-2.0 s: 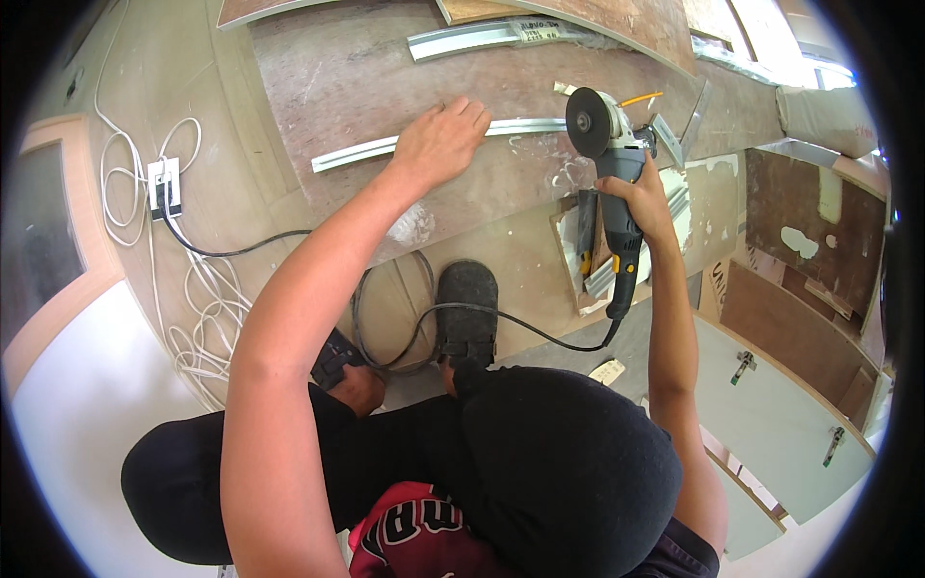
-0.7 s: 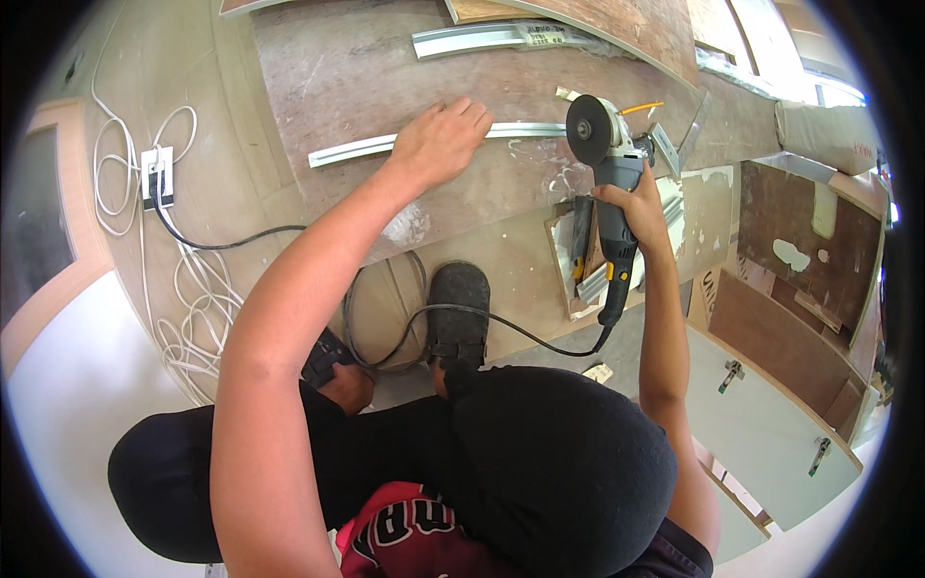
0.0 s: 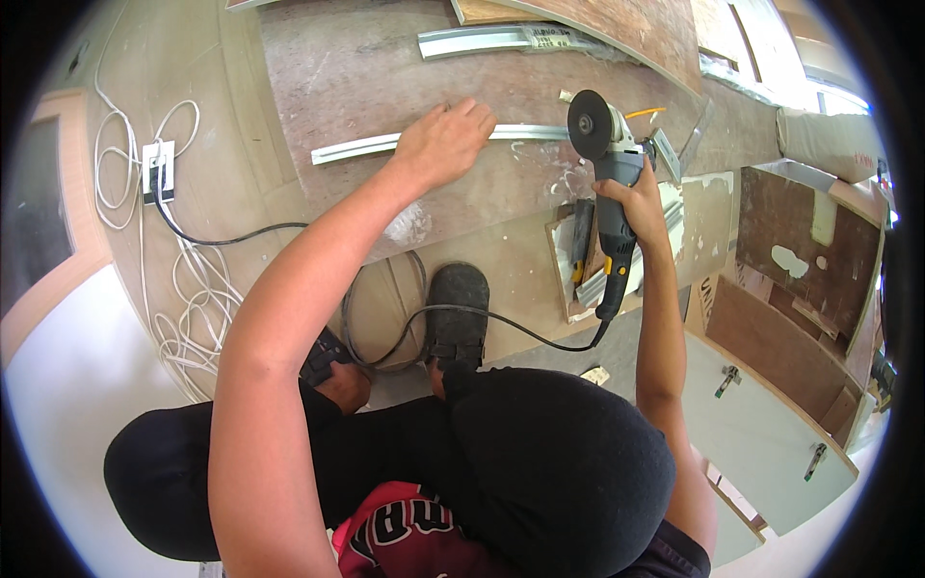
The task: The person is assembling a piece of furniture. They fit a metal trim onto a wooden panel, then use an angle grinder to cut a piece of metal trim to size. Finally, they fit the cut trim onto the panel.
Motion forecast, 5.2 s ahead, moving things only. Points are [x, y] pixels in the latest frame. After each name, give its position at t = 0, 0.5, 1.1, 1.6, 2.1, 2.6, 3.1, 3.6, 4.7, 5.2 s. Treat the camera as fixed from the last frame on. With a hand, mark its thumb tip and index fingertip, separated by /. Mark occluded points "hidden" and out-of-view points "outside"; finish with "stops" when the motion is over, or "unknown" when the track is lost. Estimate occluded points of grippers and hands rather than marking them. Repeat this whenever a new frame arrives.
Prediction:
grey corded angle grinder: [614, 195] [613, 195] [615, 196] [615, 198] [615, 198] [621, 196] [659, 230] [640, 218] [585, 175] [583, 173]
short silver metal trim: [441, 136] [440, 135] [443, 135] [442, 136] [442, 136] [449, 132] [457, 153] [519, 191] stops
left hand: [481, 139]/[482, 127] [482, 141]/[480, 126] [483, 143]/[482, 128] [483, 141]/[479, 126] [482, 141]/[479, 125] [488, 140]/[486, 125] [489, 168]/[513, 133] [534, 179]/[520, 131] [522, 163]/[511, 141] [523, 162]/[509, 140]
right hand: [600, 184]/[615, 158] [600, 184]/[615, 159] [602, 187]/[617, 160] [600, 187]/[615, 161] [600, 187]/[615, 161] [606, 187]/[625, 162] [648, 223]/[664, 201] [635, 204]/[647, 179] [573, 144]/[588, 129] [572, 142]/[586, 128]

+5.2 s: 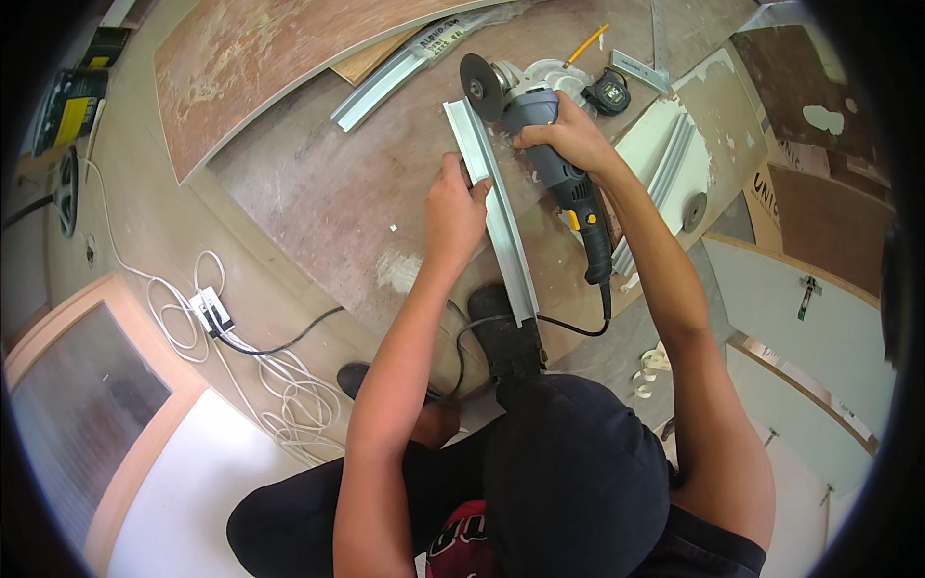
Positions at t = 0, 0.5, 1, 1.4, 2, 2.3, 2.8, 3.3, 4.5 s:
grey corded angle grinder: [552, 159] [549, 162] [552, 167] [551, 164] [547, 166] [547, 164] [538, 165] [626, 167] [647, 204]
short silver metal trim: [494, 205] [495, 213] [494, 212] [492, 213] [489, 215] [493, 215] [481, 216] [501, 200] [542, 204]
left hand: [488, 182]/[464, 169] [488, 185]/[466, 170] [487, 183]/[465, 171] [487, 185]/[464, 173] [488, 184]/[461, 174] [491, 185]/[465, 173] [481, 186]/[454, 174] [484, 179]/[466, 162] [644, 277]/[600, 220]
right hand: [520, 139]/[535, 109] [523, 142]/[537, 113] [523, 140]/[533, 113] [520, 142]/[531, 112] [518, 143]/[532, 111] [519, 143]/[534, 113] [514, 141]/[528, 111] [601, 141]/[598, 116] [656, 182]/[617, 151]

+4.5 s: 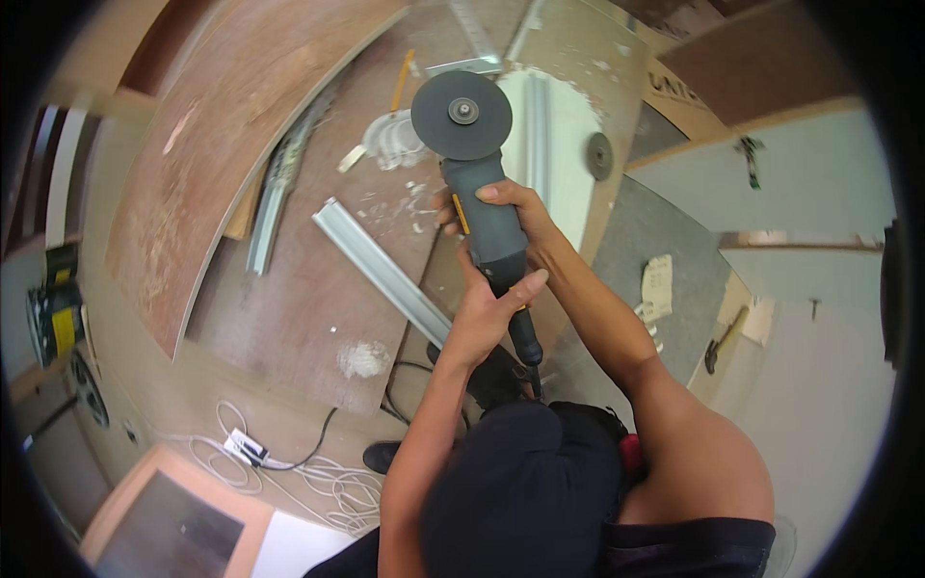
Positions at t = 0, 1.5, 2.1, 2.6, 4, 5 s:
grey corded angle grinder: [487, 217] [612, 266] [619, 269] [625, 260] stops
short silver metal trim: [390, 280] [392, 287] [196, 279] [252, 416] [282, 387] [247, 377]
left hand: [538, 278]/[484, 241] [381, 254]/[333, 248] [237, 256]/[199, 222] [320, 461]/[255, 403] [335, 430]/[271, 396] [295, 438]/[242, 394]
right hand: [481, 191]/[444, 181] [602, 249]/[620, 258] [610, 277]/[632, 267] [353, 344]/[315, 303] [259, 366]/[256, 335] [349, 282]/[349, 234]

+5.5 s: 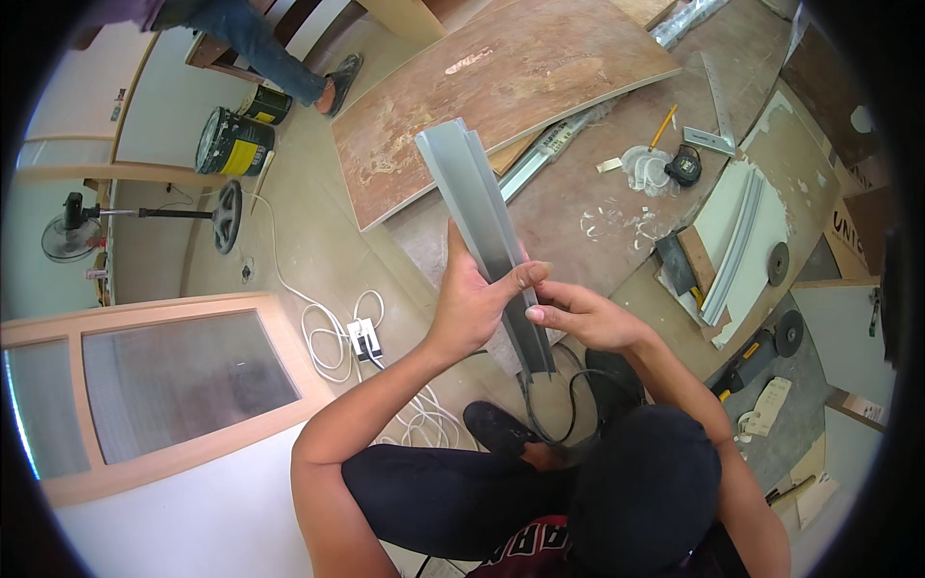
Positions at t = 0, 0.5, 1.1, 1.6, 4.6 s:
short silver metal trim: [488, 243] [556, 186] [601, 214] [601, 214] [606, 174]
worn brown wooden panel: [484, 84] [484, 84] [497, 104] [484, 104] [248, 107]
left hand: [542, 263]/[498, 225] [445, 178]/[439, 169] [352, 181]/[354, 194] [338, 185]/[347, 202] [29, 249]/[42, 221]
right hand: [531, 312]/[511, 295] [590, 244]/[592, 220] [623, 181]/[631, 151] [626, 45]/[640, 56] [645, 216]/[649, 187]

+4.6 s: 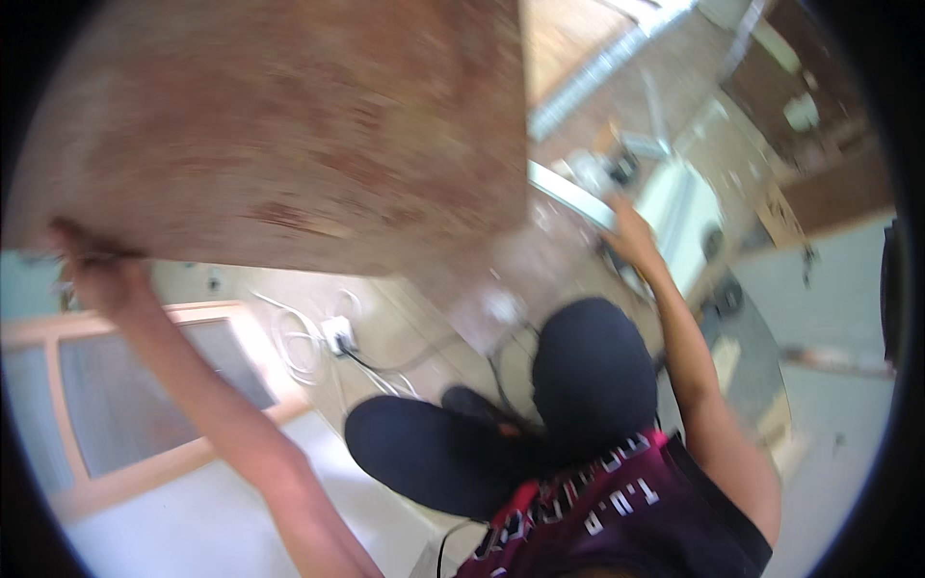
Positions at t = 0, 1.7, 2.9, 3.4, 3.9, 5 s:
worn brown wooden panel: [311, 130] hidden hidden hidden [37, 179] hidden

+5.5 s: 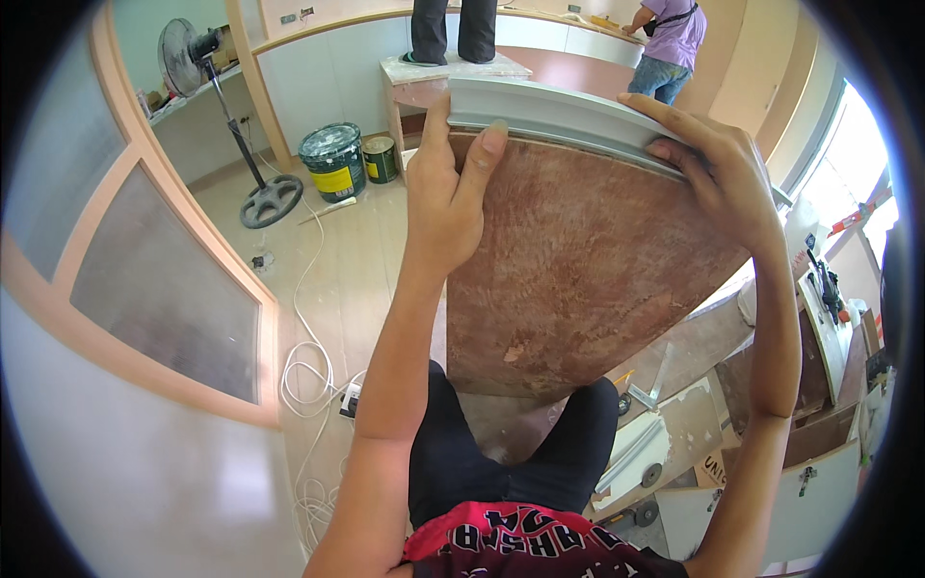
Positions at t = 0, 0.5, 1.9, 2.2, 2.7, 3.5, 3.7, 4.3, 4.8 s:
short silver metal trim: [600, 123] [608, 119] [695, 151] [680, 120] [597, 134] [648, 158] [648, 166] [629, 152] [602, 158]
worn brown wooden panel: [571, 267] [583, 258] [689, 278] [688, 240] [563, 284] [600, 311] [596, 282] [599, 270] [535, 306]
left hand: [502, 128]/[464, 91] [518, 120]/[477, 92] [659, 162]/[607, 106] [663, 148]/[596, 89] [508, 189]/[445, 122] [572, 120]/[561, 41] [612, 194]/[596, 122] [596, 187]/[571, 99] [465, 148]/[466, 114]
right hand: [663, 144]/[629, 97] [675, 145]/[645, 97] [707, 178]/[723, 175] [682, 162]/[691, 130] [671, 199]/[710, 154] [693, 219]/[730, 181] [720, 176]/[715, 161] [667, 127]/[662, 129] [669, 122]/[630, 125]

